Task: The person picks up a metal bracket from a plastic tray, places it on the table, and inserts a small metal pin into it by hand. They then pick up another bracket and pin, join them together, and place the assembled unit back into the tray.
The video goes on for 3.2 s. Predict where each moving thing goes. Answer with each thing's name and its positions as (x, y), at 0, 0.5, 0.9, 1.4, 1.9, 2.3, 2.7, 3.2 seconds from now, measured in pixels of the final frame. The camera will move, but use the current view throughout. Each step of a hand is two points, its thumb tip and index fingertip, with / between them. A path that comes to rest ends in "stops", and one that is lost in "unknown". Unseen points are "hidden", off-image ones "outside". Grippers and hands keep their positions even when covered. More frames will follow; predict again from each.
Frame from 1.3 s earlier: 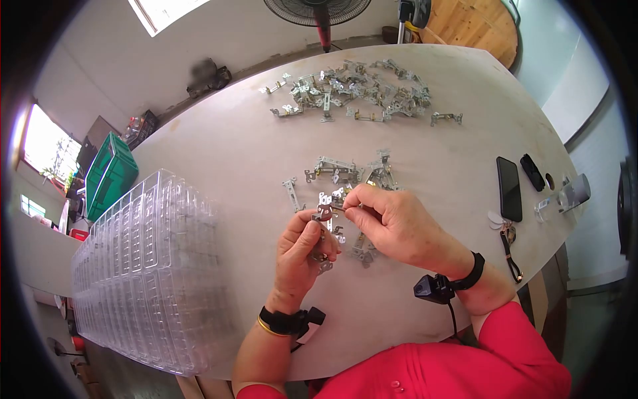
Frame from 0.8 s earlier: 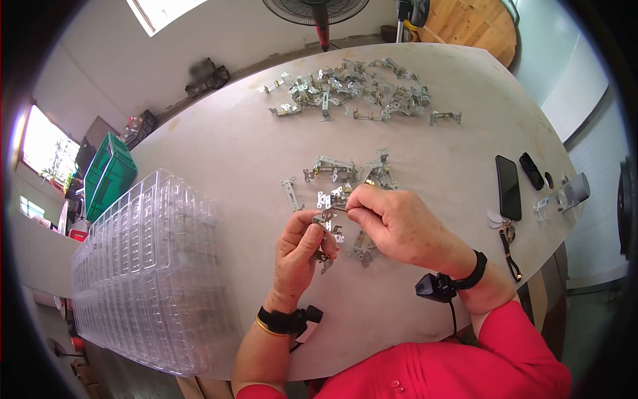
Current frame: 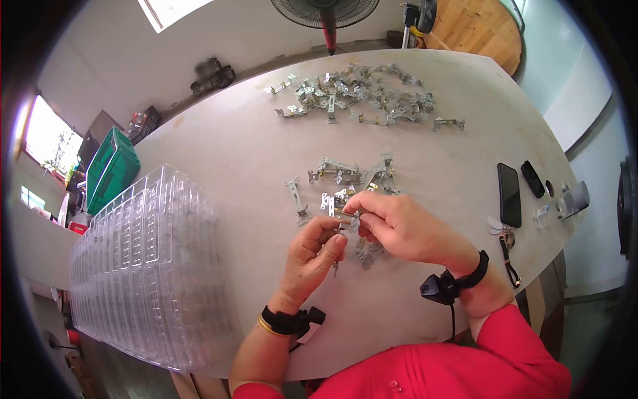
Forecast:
silver metal bracket: (345, 233) (346, 238) (340, 226) (342, 224) (352, 214) (351, 209) (338, 205) (343, 204)
thin metal pin: (346, 213) (347, 219) (346, 208) (351, 189) (359, 175) (358, 179) (346, 207) (355, 207)
left hand: (343, 237)/(345, 225) (354, 243)/(349, 228) (347, 234)/(338, 221) (319, 221)/(328, 214) (337, 232)/(343, 224) (341, 231)/(339, 219) (337, 228)/(326, 216) (337, 228)/(328, 217)
right hand: (365, 215)/(357, 211) (353, 221)/(356, 225) (354, 210)/(354, 215) (356, 192)/(356, 198) (365, 180)/(363, 186) (368, 186)/(371, 181) (359, 211)/(365, 210) (370, 208)/(374, 206)

